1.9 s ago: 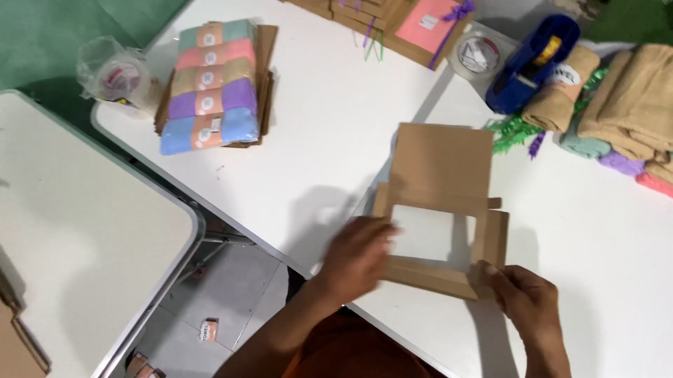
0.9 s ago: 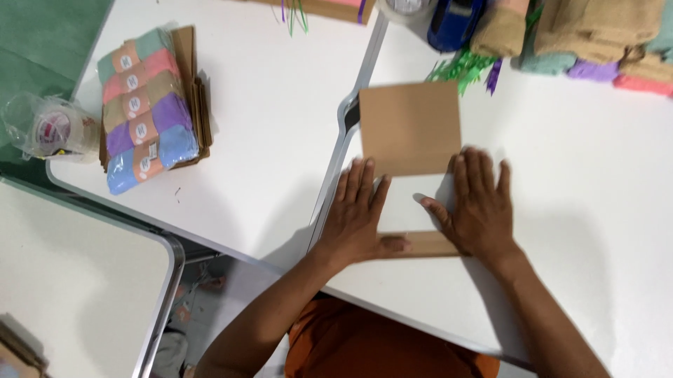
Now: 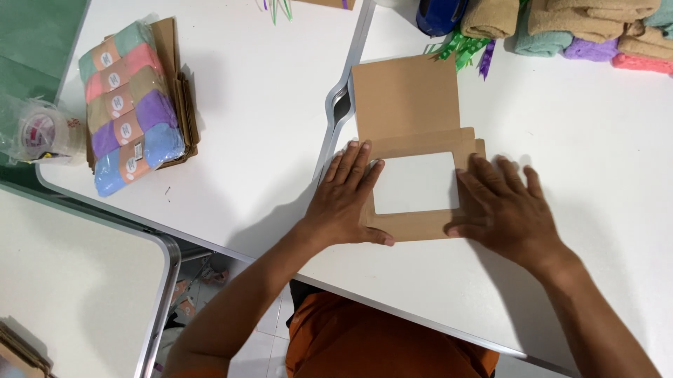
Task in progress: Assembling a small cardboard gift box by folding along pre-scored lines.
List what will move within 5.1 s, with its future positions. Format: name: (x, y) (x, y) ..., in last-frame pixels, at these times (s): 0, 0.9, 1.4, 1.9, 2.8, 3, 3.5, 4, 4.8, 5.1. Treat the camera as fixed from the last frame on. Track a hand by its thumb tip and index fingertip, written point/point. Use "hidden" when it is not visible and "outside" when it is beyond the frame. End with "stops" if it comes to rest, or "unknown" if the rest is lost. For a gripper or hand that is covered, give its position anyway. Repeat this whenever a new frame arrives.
left hand: (394, 245)/(380, 159) (412, 209)/(392, 164) (408, 215)/(377, 161) (407, 216)/(376, 162) (410, 232)/(375, 162) (409, 230)/(376, 162) (411, 237)/(375, 163) (384, 240)/(381, 238) (390, 238)/(377, 242) (391, 237)/(380, 233)
right hand: (451, 232)/(462, 171) (404, 193)/(435, 146) (410, 202)/(438, 148) (428, 241)/(431, 198) (425, 239)/(429, 197) (425, 240)/(430, 198) (423, 247)/(430, 199) (433, 239)/(427, 231) (417, 241)/(422, 237) (414, 234)/(427, 236)

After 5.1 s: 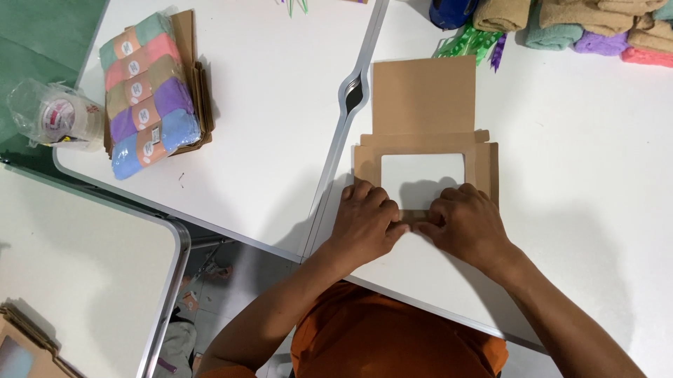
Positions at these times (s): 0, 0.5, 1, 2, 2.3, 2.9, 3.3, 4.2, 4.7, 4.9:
left hand: (400, 226)/(390, 222) (388, 229)/(386, 223) (385, 239)/(389, 216) (390, 210)/(382, 201) (390, 211)/(382, 202) (389, 210)/(377, 204) (389, 209)/(378, 203) (384, 204)/(380, 205) stops
right hand: (423, 224)/(437, 225) (447, 229)/(471, 226) (470, 233)/(484, 222) (429, 223)/(436, 219) (392, 247)/(400, 219) (432, 246)/(455, 213) (425, 244)/(459, 208) (355, 252)/(368, 220) (391, 250)/(411, 215) (418, 242)/(443, 211)

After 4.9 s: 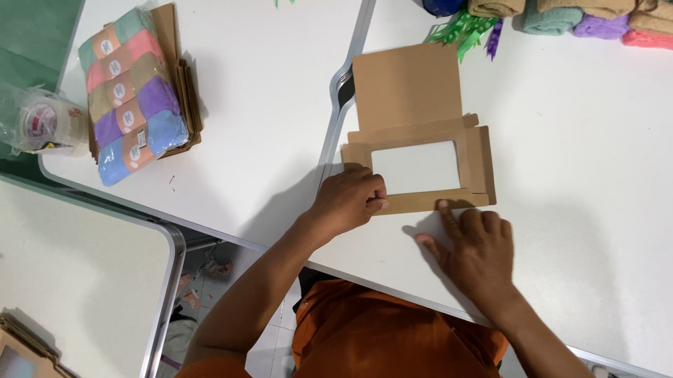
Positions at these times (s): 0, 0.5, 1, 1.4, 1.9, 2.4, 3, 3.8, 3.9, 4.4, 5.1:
left hand: (378, 203)/(377, 201) (379, 203)/(378, 203) (378, 203)/(377, 201) (368, 208)/(382, 197) (367, 210)/(382, 195) (372, 207)/(379, 198) (370, 208)/(376, 195) (376, 204)/(374, 208) (377, 206)/(373, 212) (398, 219)/(382, 221) (382, 218)/(366, 198)
right hand: (417, 237)/(442, 205) (431, 230)/(458, 198) (432, 229)/(481, 192) (433, 225)/(488, 195) (433, 225)/(489, 192) (419, 223)/(454, 195) (385, 237)/(401, 200) (454, 211)/(465, 183) (457, 211)/(456, 202) (438, 217)/(442, 213) (453, 219)/(489, 194)

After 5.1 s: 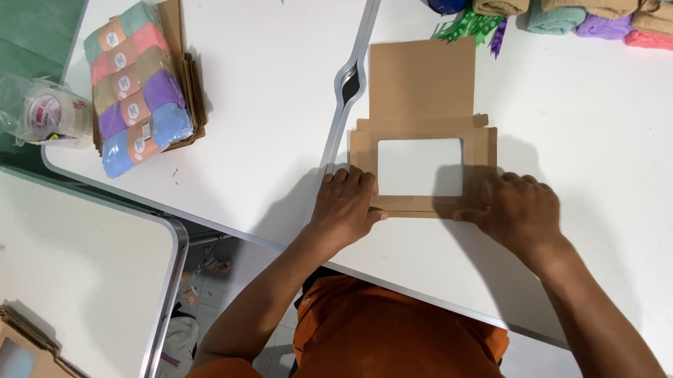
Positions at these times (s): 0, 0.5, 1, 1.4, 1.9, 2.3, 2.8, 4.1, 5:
brown cardboard gift box with window: (422, 130) (420, 140) (413, 178) (438, 210) (433, 184) (424, 200) (417, 188) (411, 156) (410, 157)
left hand: (384, 215)/(369, 195) (394, 233)/(380, 222) (363, 247)/(336, 260) (332, 232)/(341, 225) (352, 240)/(380, 196) (371, 209)/(380, 208) (355, 207)/(374, 208) (382, 196)/(367, 177) (367, 185)/(364, 180)
right hand: (454, 217)/(491, 193) (465, 237)/(459, 229) (404, 288)/(407, 267) (432, 185)/(433, 108) (480, 167)/(514, 199) (507, 203)/(498, 200) (478, 213)/(473, 198) (416, 223)/(423, 200) (359, 235)/(369, 207)

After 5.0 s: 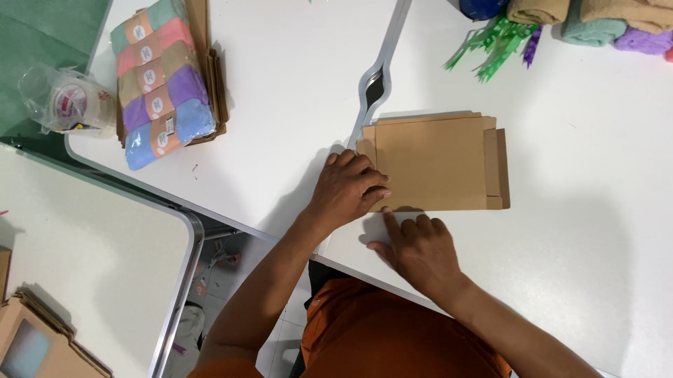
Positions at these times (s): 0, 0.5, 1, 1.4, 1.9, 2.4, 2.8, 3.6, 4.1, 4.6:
brown cardboard gift box with window: (432, 165) (432, 163) (441, 171) (435, 204) (435, 171) (434, 169) (433, 168) (432, 168) (434, 167) (441, 191)
left hand: (386, 191)/(383, 186) (384, 189)/(383, 184) (394, 194)/(381, 147) (382, 225)/(396, 220) (395, 206)/(370, 165) (404, 209)/(390, 189) (401, 207)/(388, 188) (428, 260)/(421, 222) (396, 220)/(381, 186) (398, 236)/(407, 246)
right hand: (376, 241)/(387, 213) (420, 239)/(431, 208) (476, 196)/(522, 148) (485, 252)/(477, 230) (480, 211)/(503, 190) (404, 236)/(405, 218) (443, 238)/(450, 214) (468, 236)/(480, 218) (470, 238)/(479, 216) (497, 248)/(515, 275)

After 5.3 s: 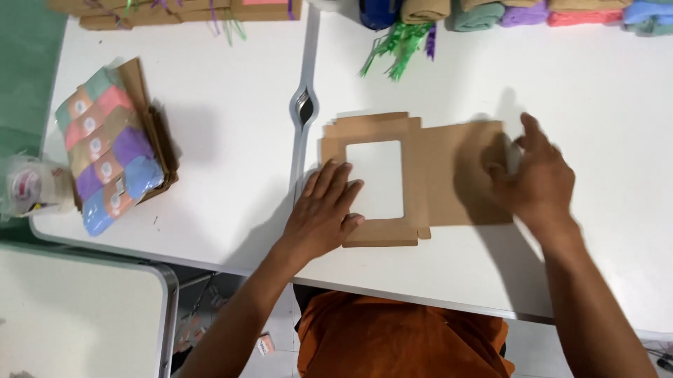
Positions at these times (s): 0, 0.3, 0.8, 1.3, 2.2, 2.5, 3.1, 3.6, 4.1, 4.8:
brown cardboard gift box with window: (415, 178) (410, 171) (406, 170) (407, 169) (408, 170) (400, 166) stops
left hand: (360, 217)/(359, 182) (366, 218)/(357, 180) (364, 240)/(351, 241) (371, 237)/(361, 215) (351, 244)/(339, 213) (345, 233)/(341, 241) (350, 218)/(345, 216) (359, 219)/(344, 214) (358, 219)/(344, 212) (349, 218)/(343, 217)
right hand: (495, 170)/(526, 117) (416, 251)/(416, 216) (403, 238)/(407, 228) (386, 229)/(409, 217) (427, 232)/(436, 216) (416, 229)/(407, 224) (404, 212)/(399, 201) (374, 250)/(363, 234) (386, 245)/(396, 221) (387, 249)/(413, 218)

